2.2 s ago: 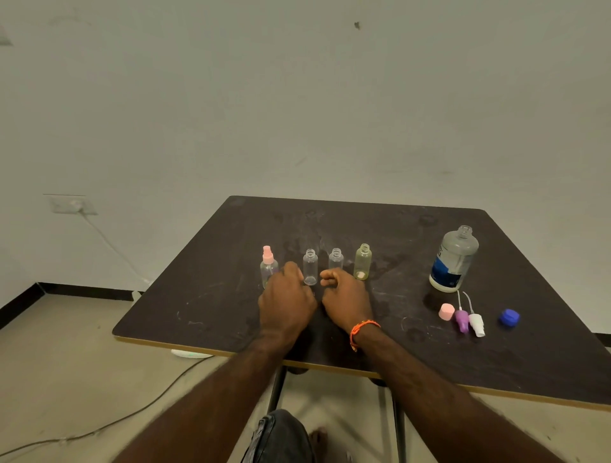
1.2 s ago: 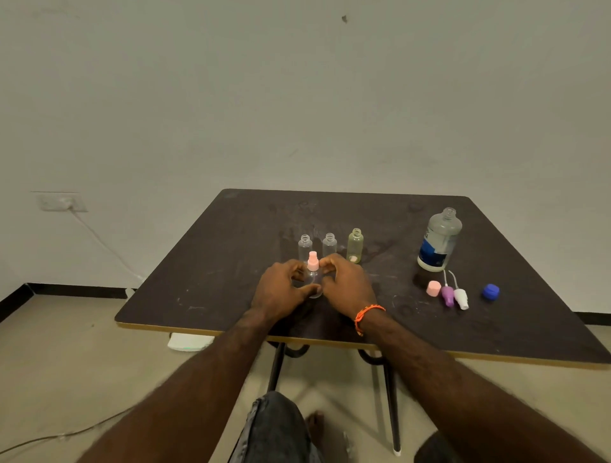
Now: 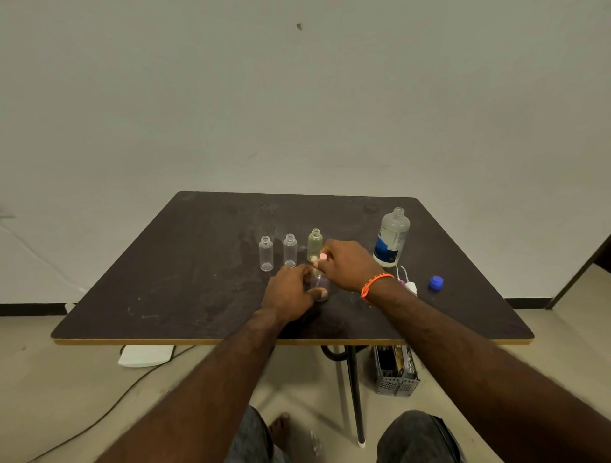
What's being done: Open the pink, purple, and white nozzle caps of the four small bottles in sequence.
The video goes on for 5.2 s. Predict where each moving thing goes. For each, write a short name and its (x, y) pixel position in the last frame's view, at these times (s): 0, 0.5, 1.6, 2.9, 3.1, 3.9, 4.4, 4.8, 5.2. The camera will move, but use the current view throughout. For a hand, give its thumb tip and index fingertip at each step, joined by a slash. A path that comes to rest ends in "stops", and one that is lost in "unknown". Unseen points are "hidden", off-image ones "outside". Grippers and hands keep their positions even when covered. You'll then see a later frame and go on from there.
small wide clear bottle with purple label: (321, 285) (320, 286) (319, 286) (347, 282) (348, 281) (299, 282) (302, 293) stops
pink spray nozzle with tube: (323, 258) (322, 262) (325, 257) hidden hidden (421, 289) stops
left hand: (327, 291)/(315, 276) (328, 291)/(315, 280) (327, 292)/(317, 281) (352, 291)/(341, 274) (352, 292)/(342, 274) (306, 293)/(288, 265) (349, 249)/(330, 220) (391, 240)/(377, 214) (394, 235)/(380, 216)
right hand: (320, 262)/(319, 259) (323, 267)/(313, 256) (324, 257)/(321, 251) (426, 283)/(427, 287) (418, 278)/(422, 280) (323, 290)/(315, 269) (403, 249)/(397, 238) (396, 247)/(408, 221) (385, 240)/(398, 219)

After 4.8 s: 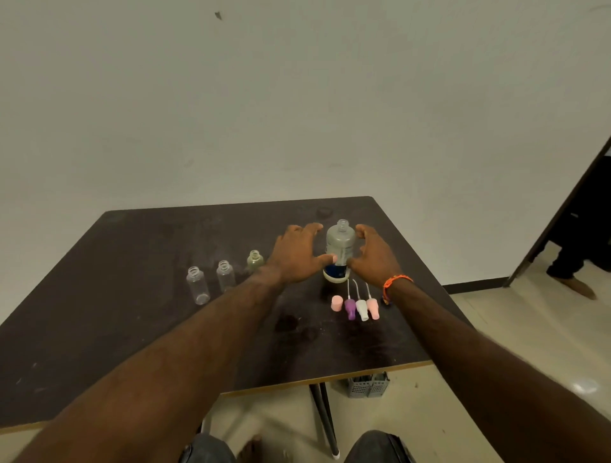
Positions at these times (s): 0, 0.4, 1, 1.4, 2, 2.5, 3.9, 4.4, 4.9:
small wide clear bottle with purple label: (228, 341) (228, 341) (228, 341) (228, 341) (226, 328) (190, 331) stops
large clear bottle with blue label: (339, 251) (336, 250) (294, 285) (286, 297) (287, 295) (274, 296) (255, 300) stops
left hand: (336, 256)/(321, 227) (339, 251)/(325, 229) (295, 290)/(276, 265) (283, 304)/(269, 268) (247, 332)/(231, 306) (216, 334)/(197, 315) (212, 333)/(204, 300) stops
right hand: (343, 263)/(355, 231) (330, 257)/(343, 231) (285, 299)/(301, 261) (277, 313)/(295, 275) (281, 312)/(296, 273) (254, 306)/(281, 270) (251, 321)/(240, 274) stops

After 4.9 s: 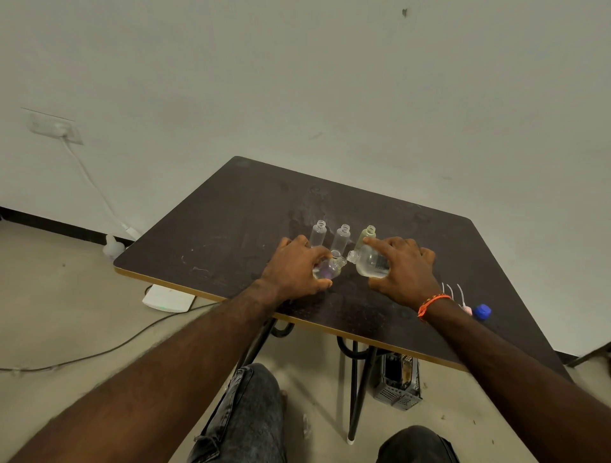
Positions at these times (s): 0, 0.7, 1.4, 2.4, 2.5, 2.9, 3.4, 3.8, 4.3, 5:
small wide clear bottle with purple label: (327, 267) (328, 268) (327, 268) (326, 267) (327, 267) (319, 267) (319, 268) (290, 243) (285, 228) (285, 227)
left hand: (332, 279)/(328, 250) (332, 279)/(328, 251) (331, 280)/(328, 251) (330, 281)/(326, 250) (329, 280)/(324, 251) (326, 277)/(316, 253) (324, 277)/(311, 258) (295, 250)/(282, 233) (289, 243)/(274, 215) (329, 236)/(314, 217)
right hand: (369, 278)/(368, 236) (371, 277)/(371, 234) (369, 278)/(369, 235) (366, 278)/(366, 237) (363, 279)/(365, 238) (358, 273)/(374, 239) (366, 281)/(390, 257) (363, 285)/(388, 263) stops

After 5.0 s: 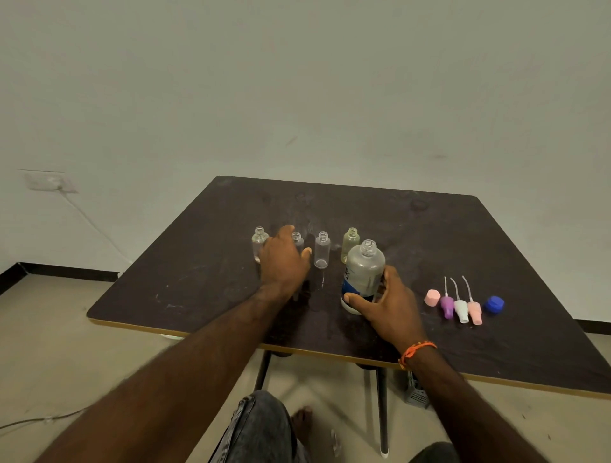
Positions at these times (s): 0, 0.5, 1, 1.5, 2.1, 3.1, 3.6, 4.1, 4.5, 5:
small slim clear bottle: (297, 243) (301, 267) (305, 278) (319, 285) (321, 286) (319, 284) (319, 284) (318, 284) (310, 281) (291, 263)
left hand: (307, 247)/(289, 229) (310, 274)/(297, 263) (313, 289)/(303, 268) (323, 294)/(316, 266) (324, 296)/(318, 268) (323, 296)/(317, 268) (322, 294)/(316, 267) (322, 294)/(315, 265) (315, 291)/(304, 271) (298, 269)/(283, 248)
right hand: (347, 297)/(372, 267) (346, 287)/(374, 251) (354, 286)/(367, 241) (362, 295)/(355, 248) (365, 292)/(355, 246) (368, 289)/(358, 241) (368, 287)/(357, 242) (365, 289)/(355, 241) (345, 294)/(354, 246) (345, 287)/(368, 246)

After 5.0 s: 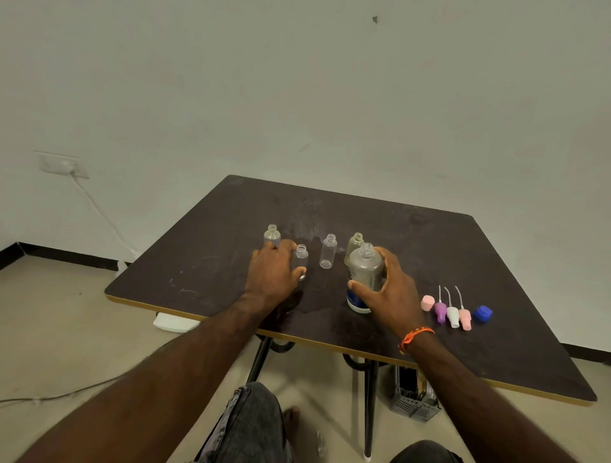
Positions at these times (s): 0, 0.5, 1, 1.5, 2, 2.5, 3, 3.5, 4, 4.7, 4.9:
small slim clear bottle: (300, 261) (302, 250) (297, 243) stops
small slim clear bottle: (327, 251) (327, 251) (327, 251) (327, 251) (334, 247) (329, 274) (325, 278) stops
left hand: (306, 266)/(294, 246) (306, 254)/(294, 237) (301, 252)/(292, 239) (335, 255)/(324, 234) (338, 252)/(330, 232) (337, 275)/(325, 258) (334, 283)/(321, 265) (331, 283)/(328, 258) stops
right hand: (350, 285)/(374, 249) (358, 284)/(383, 251) (357, 284)/(384, 250) (358, 285)/(383, 251) (357, 285)/(382, 252) (358, 286)/(381, 253) (357, 279)/(381, 247) (364, 288)/(369, 249) (365, 290)/(363, 249) (366, 287)/(362, 245) (366, 285)/(362, 244)

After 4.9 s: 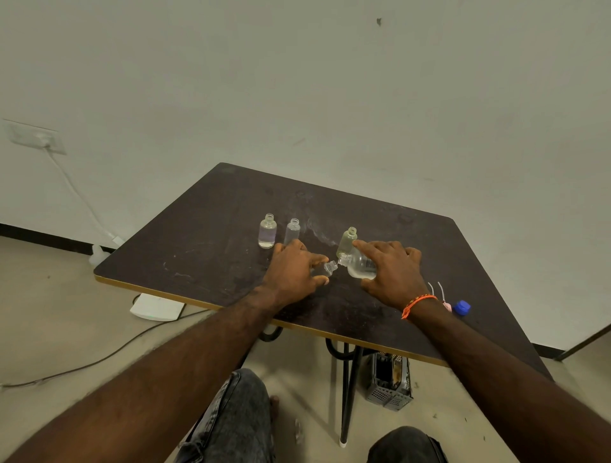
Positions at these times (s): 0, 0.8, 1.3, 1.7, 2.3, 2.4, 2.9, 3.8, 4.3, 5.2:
large clear bottle with blue label: (362, 265) (362, 264) (362, 263) (363, 262) (361, 261) (361, 261) (359, 261) (367, 266) (374, 266) (378, 267)
small slim clear bottle: (324, 270) (323, 271) (322, 269) (322, 269) (320, 269) (320, 269) (319, 268) (314, 260) (318, 240) hidden
left hand: (328, 276)/(326, 252) (328, 275)/(325, 252) (327, 275)/(324, 251) (326, 275)/(324, 251) (325, 274)/(322, 250) (325, 274)/(322, 250) (323, 275)/(321, 250) (321, 259)/(313, 241) (324, 243)/(312, 230) (342, 244)/(328, 217)
right hand: (361, 276)/(358, 237) (362, 276)/(358, 236) (361, 276)/(357, 236) (361, 274)/(358, 235) (360, 273)/(355, 233) (360, 273)/(355, 233) (359, 274)/(353, 233) (353, 272)/(375, 241) (364, 269)/(384, 240) (371, 269)/(391, 241)

